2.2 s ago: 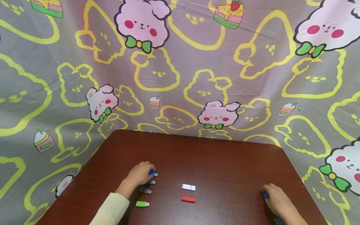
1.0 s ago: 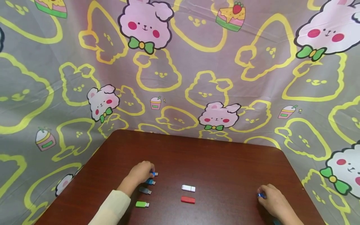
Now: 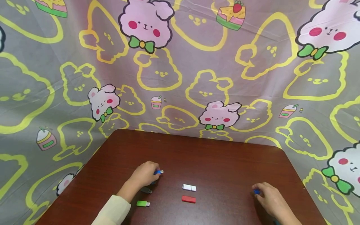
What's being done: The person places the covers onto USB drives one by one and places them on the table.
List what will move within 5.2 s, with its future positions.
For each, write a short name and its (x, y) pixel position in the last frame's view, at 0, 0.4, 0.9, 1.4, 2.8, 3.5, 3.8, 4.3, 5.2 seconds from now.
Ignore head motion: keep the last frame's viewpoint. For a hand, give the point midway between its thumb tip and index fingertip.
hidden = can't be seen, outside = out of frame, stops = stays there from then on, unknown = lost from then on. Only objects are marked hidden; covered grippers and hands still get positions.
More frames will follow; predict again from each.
blue USB drive: (160, 172) (163, 174) (165, 176) (169, 179) (178, 184) (183, 188) (186, 189) (189, 192) (197, 195)
blue USB cap: (257, 192) (254, 191) (252, 192) (248, 193) (237, 193) (230, 196) (227, 196) (223, 196) (213, 197)
left hand: (158, 175) (161, 178) (164, 179) (168, 182) (178, 186) (184, 190) (186, 191) (190, 194) (195, 196)
right hand: (254, 194) (252, 194) (250, 194) (246, 195) (235, 197) (228, 199) (226, 199) (222, 200) (211, 200)

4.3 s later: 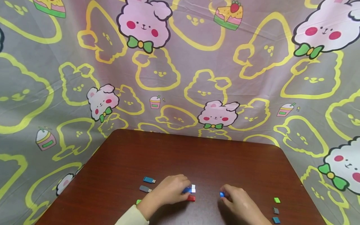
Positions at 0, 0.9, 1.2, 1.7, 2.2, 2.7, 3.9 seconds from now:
blue USB drive: (188, 190) (196, 193) (197, 193) (199, 194) (199, 193) (200, 194) (203, 191)
blue USB cap: (222, 194) (212, 195) (210, 195) (209, 194) stops
left hand: (189, 192) (194, 194) (196, 195) (199, 195) (199, 195) (200, 196) (202, 193)
right hand: (220, 197) (210, 198) (209, 198) (207, 196) (205, 197) (206, 198) (205, 194)

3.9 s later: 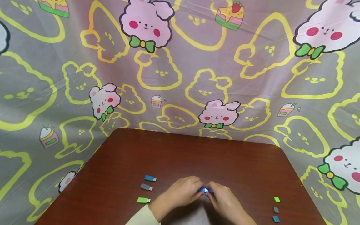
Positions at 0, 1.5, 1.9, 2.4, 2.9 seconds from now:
blue USB drive: (203, 190) (187, 202) (185, 206) stops
blue USB cap: (208, 191) (192, 203) (191, 207) stops
left hand: (203, 192) (188, 204) (187, 208) (185, 211) (186, 211)
right hand: (205, 193) (224, 193) (234, 194) (242, 194) (253, 193)

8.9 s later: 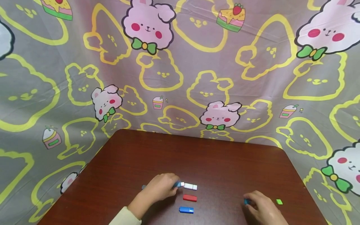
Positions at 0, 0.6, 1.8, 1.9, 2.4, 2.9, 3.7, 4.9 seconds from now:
teal USB drive: (179, 184) (187, 188) (198, 193) (199, 194) (202, 195) (203, 197) (206, 197) (208, 194)
teal USB cap: (246, 202) (236, 198) (218, 198) (217, 198) (213, 197) (211, 199) (210, 197) (212, 194)
left hand: (177, 187) (185, 191) (196, 196) (197, 196) (199, 197) (201, 199) (204, 198) (207, 194)
right hand: (244, 204) (235, 202) (215, 199) (214, 199) (211, 200) (209, 201) (209, 199) (210, 196)

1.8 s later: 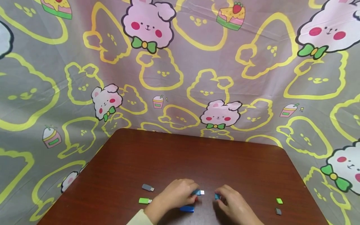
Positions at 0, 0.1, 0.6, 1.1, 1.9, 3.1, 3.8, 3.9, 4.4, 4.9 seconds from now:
teal USB drive: (198, 193) (199, 193) (202, 195) (203, 197) (206, 196) (208, 193) (209, 191) stops
left hand: (196, 195) (197, 195) (200, 196) (201, 198) (204, 197) (207, 193) (190, 189) (187, 190) (174, 190) (162, 190)

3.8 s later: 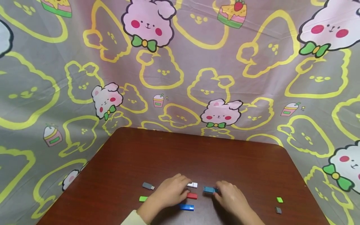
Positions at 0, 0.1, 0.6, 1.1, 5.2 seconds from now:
left hand: (190, 188) (187, 189) (174, 188) (162, 189) (148, 189)
right hand: (215, 193) (216, 193) (217, 193) (218, 192) (274, 211)

